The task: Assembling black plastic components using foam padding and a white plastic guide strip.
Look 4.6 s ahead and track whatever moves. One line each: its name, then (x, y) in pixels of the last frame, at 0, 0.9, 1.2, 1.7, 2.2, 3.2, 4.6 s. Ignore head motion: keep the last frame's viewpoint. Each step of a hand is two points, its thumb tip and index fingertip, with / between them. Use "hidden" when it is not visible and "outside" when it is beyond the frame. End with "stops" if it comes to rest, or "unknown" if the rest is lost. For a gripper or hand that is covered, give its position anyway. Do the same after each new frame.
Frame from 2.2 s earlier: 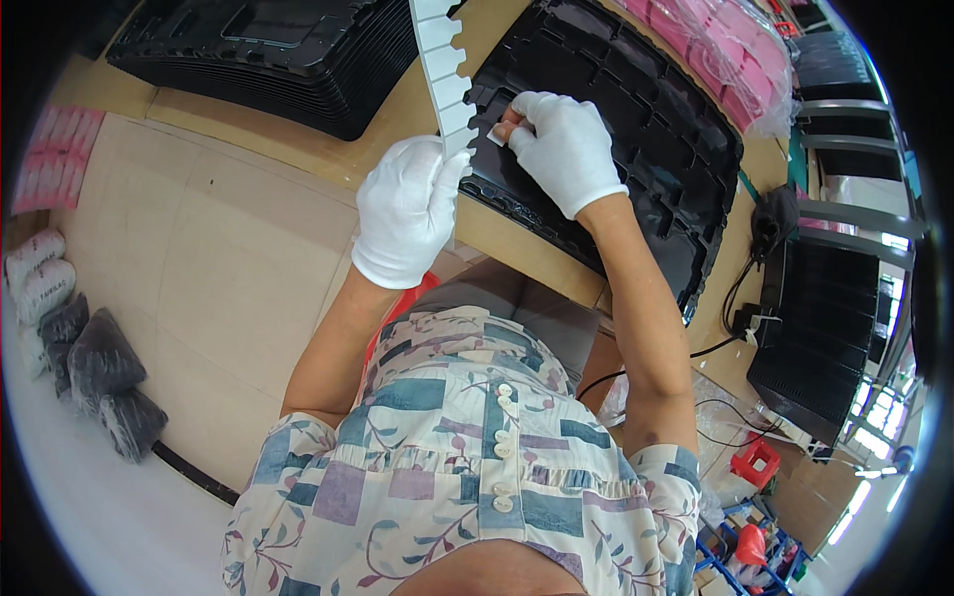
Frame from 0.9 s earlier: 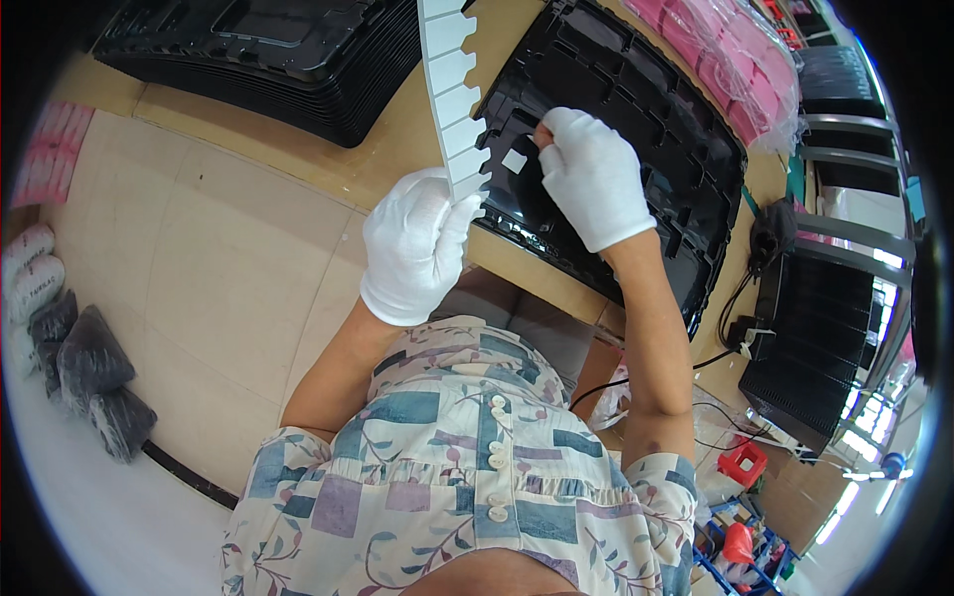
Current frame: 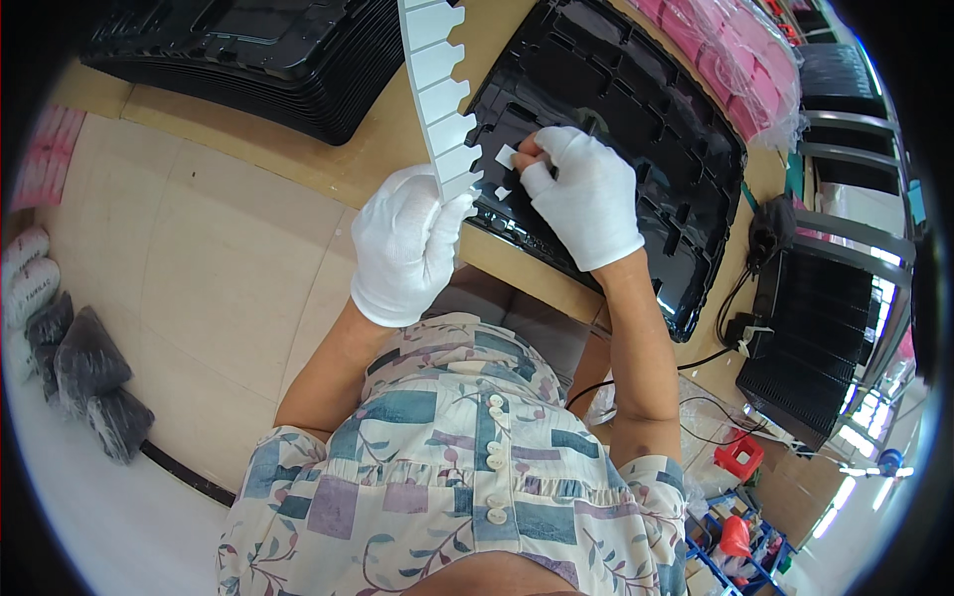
long white notched adhesive strip: (437, 82) (440, 90) (443, 92) (434, 98) (433, 100) (430, 105) (592, 149)
small white adhesive tab: (507, 155) (504, 155) (504, 154) (505, 155) (504, 155) (517, 210) hidden
left hand: (462, 200)/(464, 184) (464, 201)/(459, 189) (466, 202)/(461, 185) (462, 206)/(457, 190) (461, 208)/(459, 190) (458, 207)/(458, 187) (537, 261)/(545, 260)
right hand: (525, 158)/(534, 162) (518, 160)/(531, 160) (511, 166)/(523, 172) (512, 168)/(525, 162) (510, 178)/(516, 176) (538, 207)/(545, 204) (606, 383)/(614, 375)

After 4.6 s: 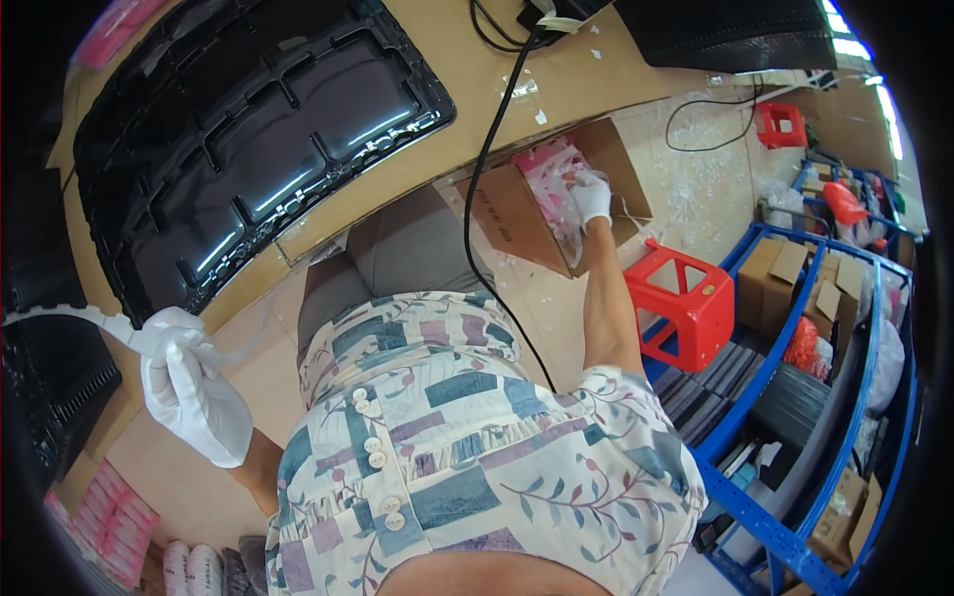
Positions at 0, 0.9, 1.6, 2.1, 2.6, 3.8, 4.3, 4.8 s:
long white notched adhesive strip: (86, 314) (98, 315) (88, 400) (101, 346) (105, 331) (109, 310) stops
small white adhesive tab: hidden hidden (189, 288) (171, 279) (171, 272) hidden hidden (150, 253)
left hand: (175, 347)/(185, 330) (206, 305)/(211, 298) (180, 350)/(171, 347) (173, 356)/(165, 341) (166, 346)/(158, 334) stops
right hand: (566, 185)/(567, 170) (230, 314)/(230, 300) (196, 282)/(191, 268) (165, 266)/(161, 259) (162, 261)/(166, 242) (163, 261)/(168, 248) (174, 264)/(175, 255) (154, 236)/(158, 232)

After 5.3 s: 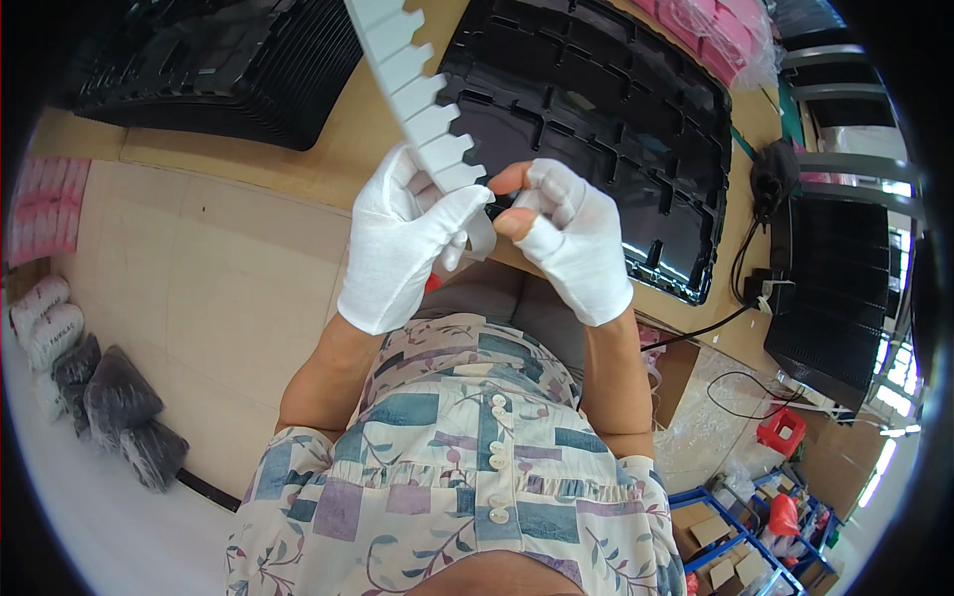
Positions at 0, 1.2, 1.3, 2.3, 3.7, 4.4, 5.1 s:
long white notched adhesive strip: (410, 89) (345, 62) (332, 58) (268, 149) (242, 193) (424, 14) (399, 18)
small white adhesive tab: hidden (543, 10) (537, 11) (514, 11) hidden hidden hidden
left hand: (476, 189)/(469, 156) (444, 193)/(446, 181) (445, 192)/(447, 181) (435, 197)/(441, 186) (437, 192)/(441, 189) (497, 131)/(498, 122) (502, 103)/(504, 99)
right hand: (499, 209)/(499, 196) (561, 4)/(562, 10) outside/(557, 4) (516, 7)/(534, 8) (515, 7)/(516, 2) (575, 135)/(530, 132) (534, 164)/(548, 158)

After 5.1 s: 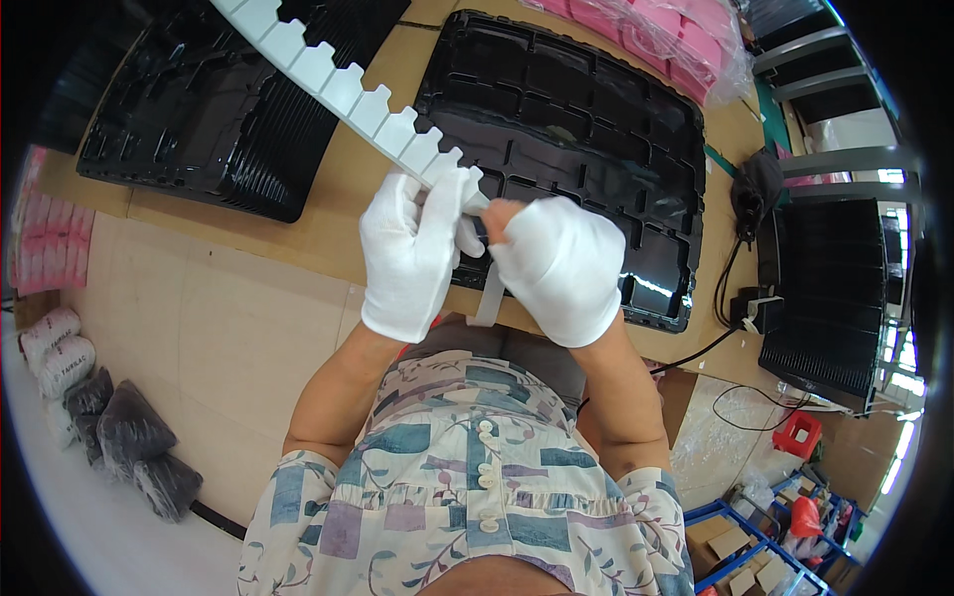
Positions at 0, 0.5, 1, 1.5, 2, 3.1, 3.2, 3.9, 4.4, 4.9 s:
long white notched adhesive strip: (355, 101) (293, 197) (268, 245) (280, 234) (278, 242) (292, 278) (292, 285) (294, 275) (297, 271) (288, 275)
small white adhesive tab: hidden (690, 142) (669, 134) stops
left hand: (454, 174)/(460, 165) (488, 295)/(491, 289) (476, 287)/(476, 287) (479, 278)/(483, 286) (476, 279)/(480, 283) (475, 285)/(477, 287) stops
right hand: (488, 228)/(501, 220) (702, 136)/(703, 141) (672, 129)/(675, 125) (671, 128)/(672, 118) (673, 140)/(678, 128) (678, 134)/(676, 132) (677, 141)/(675, 137) (679, 140)/(675, 137) (680, 132)/(675, 127) (683, 132)/(680, 129)

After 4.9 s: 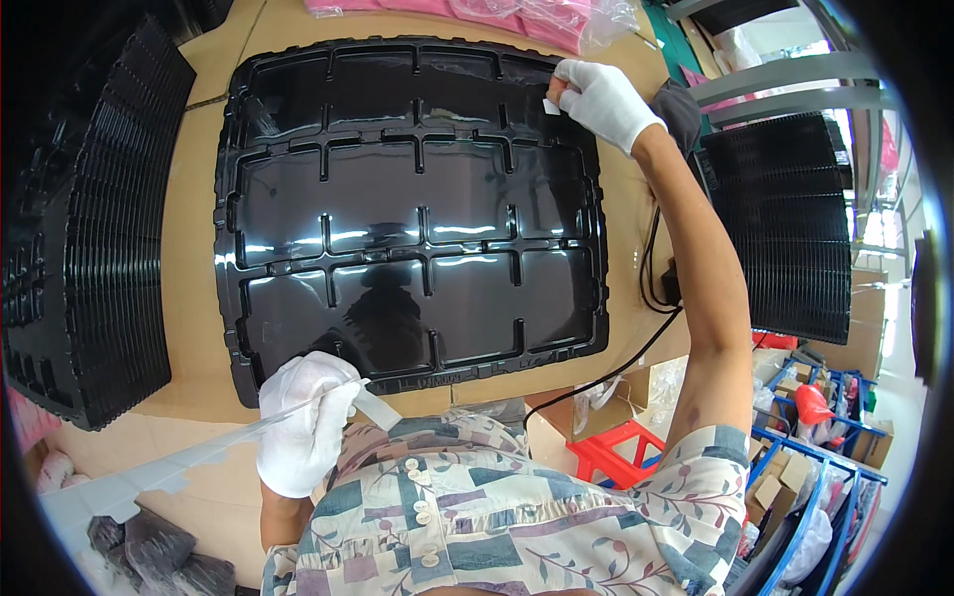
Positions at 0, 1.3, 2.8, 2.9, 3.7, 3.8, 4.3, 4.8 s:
long white notched adhesive strip: (182, 462) (196, 467) (208, 369) (261, 358) (292, 347) (274, 343) (246, 385) (242, 397)
small white adhesive tab: hidden hidden hidden hidden hidden hidden (584, 300) (556, 279)
left hand: (349, 389)/(348, 393) (345, 390)/(350, 395) (399, 371)/(392, 356) (422, 370)/(413, 354) (458, 385)/(460, 369) (449, 377)/(453, 363) (413, 384)/(425, 375) (408, 385)/(419, 374)
right hand: (564, 92)/(560, 89) (563, 109)/(562, 105) (634, 384)/(636, 378) (656, 375)/(656, 369) (461, 400)/(469, 387) (463, 394)/(476, 388) (602, 285)/(610, 283) (571, 271)/(576, 266)

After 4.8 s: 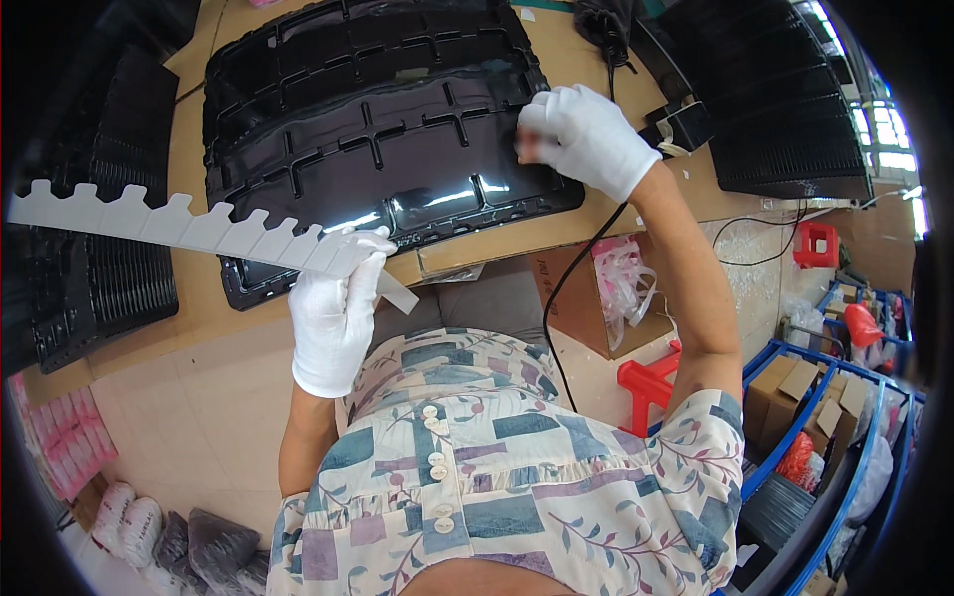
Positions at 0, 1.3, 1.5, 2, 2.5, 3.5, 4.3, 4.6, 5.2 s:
long white notched adhesive strip: (194, 229) (191, 259) (189, 260) (196, 261) (88, 282) hidden hidden hidden hidden
small white adhesive tab: (525, 155) (528, 163) (523, 156) (555, 197) hidden hidden hidden hidden hidden
pink slotted foam sheet: outside outside outside outside outside outside outside outside (357, 30)
left hand: (375, 259)/(385, 248) (357, 266)/(368, 258) (355, 265)/(367, 257) (362, 269)/(371, 260) (218, 324)/(205, 305) (318, 139)/(321, 98) outside outside (237, 122)/(235, 109)
right hand: (536, 143)/(541, 138) (531, 157)/(540, 149) (528, 151)/(533, 142) (582, 189)/(583, 187) (680, 295)/(677, 281) outside outside outside/(376, 14) (543, 62)/(543, 51)

